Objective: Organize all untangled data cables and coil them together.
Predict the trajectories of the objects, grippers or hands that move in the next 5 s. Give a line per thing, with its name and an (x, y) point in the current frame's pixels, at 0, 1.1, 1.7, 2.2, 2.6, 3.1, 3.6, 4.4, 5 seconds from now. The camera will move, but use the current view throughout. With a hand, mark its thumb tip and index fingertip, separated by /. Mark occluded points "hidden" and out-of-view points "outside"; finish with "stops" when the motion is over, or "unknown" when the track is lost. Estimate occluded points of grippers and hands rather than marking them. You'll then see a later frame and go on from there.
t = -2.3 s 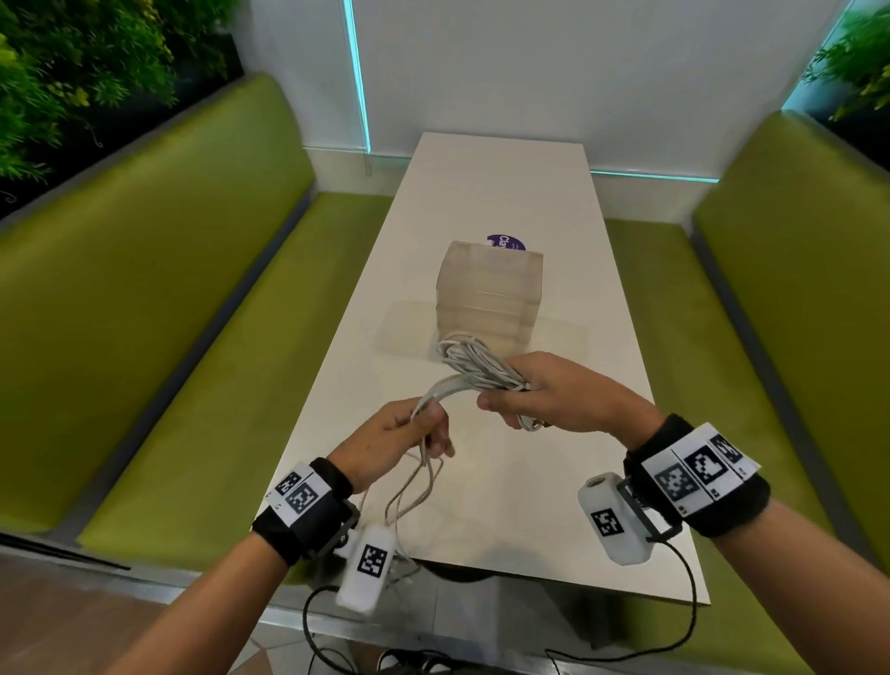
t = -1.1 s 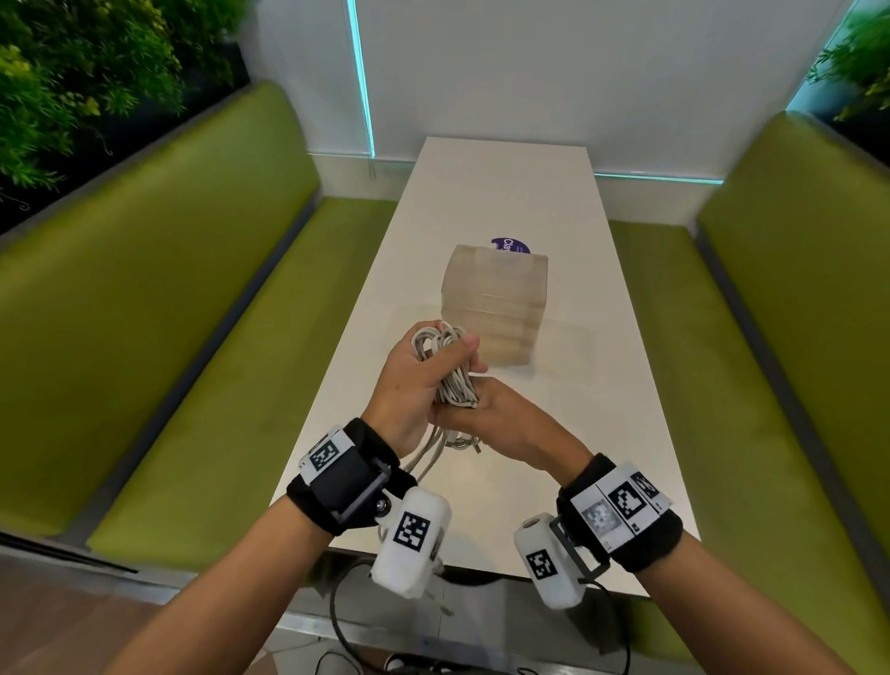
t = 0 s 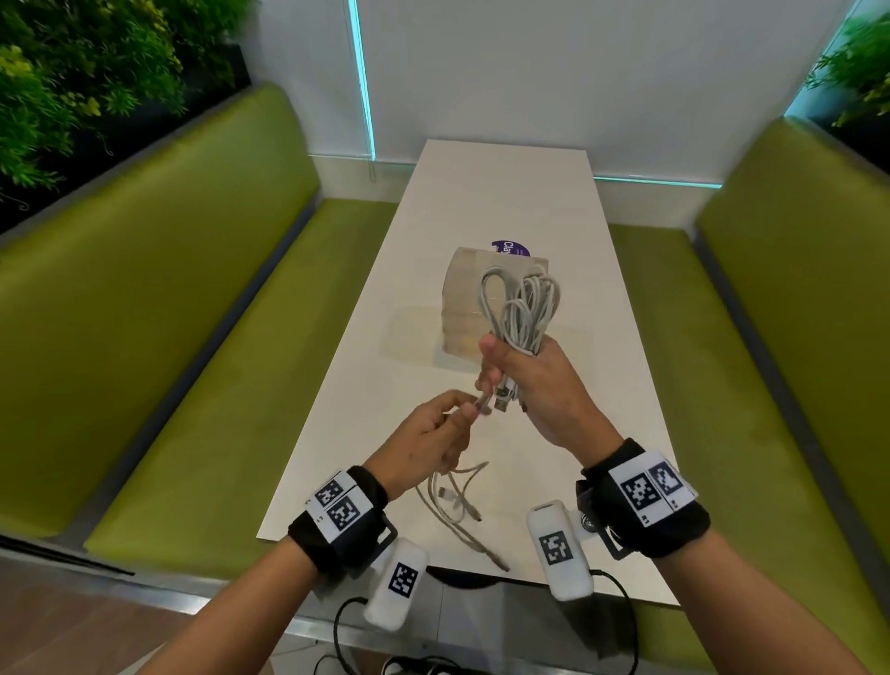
bundle of white data cables: (517, 327) (470, 448) (482, 448) (478, 439) (493, 364) (444, 371) (437, 373) (470, 338) (476, 383)
left hand: (477, 402)/(487, 413) (511, 449)/(505, 448) (488, 479)/(494, 454) (500, 467)/(503, 446) (449, 390)/(451, 417) (414, 345)/(435, 327) (464, 357)/(443, 320) (475, 397)/(447, 350) (447, 374)/(427, 350)
right hand: (479, 338)/(488, 361) (493, 437)/(485, 432) (513, 503)/(483, 459) (490, 465)/(488, 450) (500, 391)/(510, 390) (419, 417)/(438, 380) (428, 416)/(416, 394) (445, 361)/(446, 367) (448, 410)/(443, 401)

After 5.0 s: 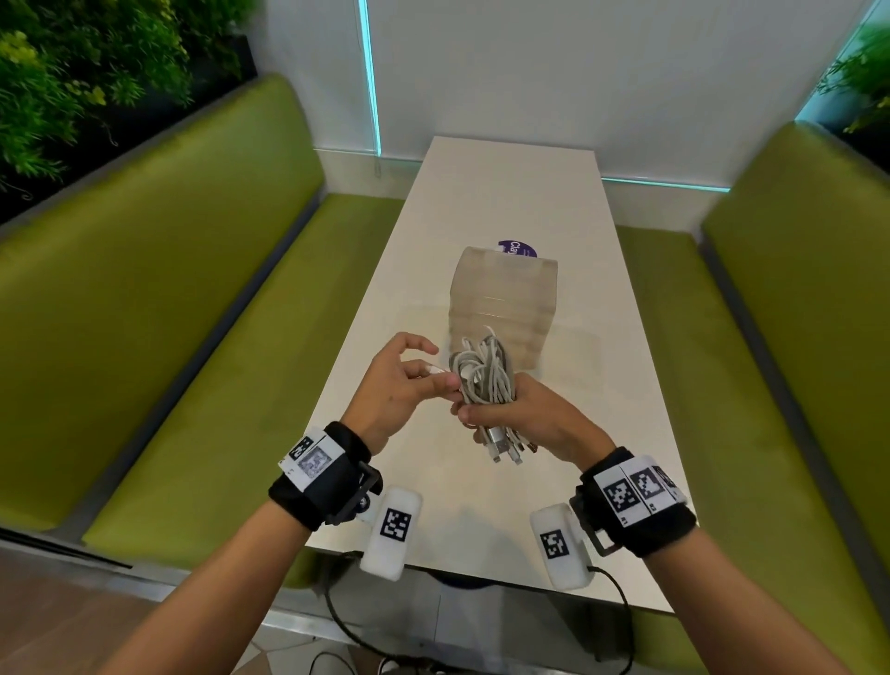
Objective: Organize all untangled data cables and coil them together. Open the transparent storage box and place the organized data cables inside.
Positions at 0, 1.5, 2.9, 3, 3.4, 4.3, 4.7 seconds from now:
bundle of white data cables: (488, 387) (389, 372) (421, 434) (421, 433) (419, 431) (418, 434) (474, 448)
transparent storage box with drawers: (503, 305) (503, 305) (494, 379) (494, 381) (493, 382) (495, 391) (503, 387)
left hand: (458, 377)/(438, 352) (408, 333)/(401, 327) (458, 391)/(460, 374) (459, 393)/(460, 377) (459, 392)/(459, 377) (454, 391)/(455, 354) (492, 389)/(490, 396)
right hand: (459, 415)/(453, 405) (480, 336)/(488, 293) (514, 448)/(504, 427) (491, 488)/(480, 460) (486, 491)/(476, 471) (457, 500)/(467, 455) (438, 465)/(435, 424)

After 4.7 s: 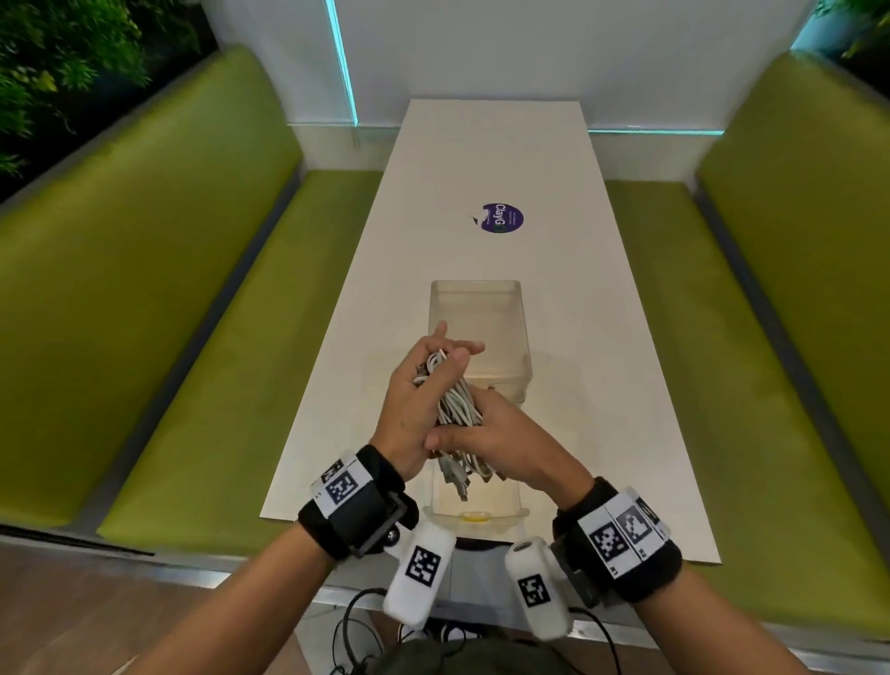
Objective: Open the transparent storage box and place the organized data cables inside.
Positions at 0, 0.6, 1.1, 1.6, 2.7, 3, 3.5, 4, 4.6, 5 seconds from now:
bundle of white data cables: (455, 415) (465, 446) (464, 426) (467, 445) (473, 446) (472, 442) (468, 443) (459, 430) (455, 419) (455, 419)
left hand: (469, 353)/(468, 361) (467, 388)/(476, 342) (460, 379)/(471, 340) (460, 379)/(470, 340) (450, 377)/(463, 339) (447, 377)/(462, 339) (444, 376)/(462, 338) (438, 377)/(459, 340) (434, 381)/(459, 343) (445, 389)/(448, 328)
right hand: (419, 434)/(415, 394) (489, 459)/(488, 462) (462, 439)/(486, 428) (444, 494)/(482, 430) (484, 506)/(462, 489) (478, 552)/(447, 490) (496, 539)/(464, 481) (467, 462)/(456, 450) (475, 465)/(467, 445) (476, 432)/(495, 389)

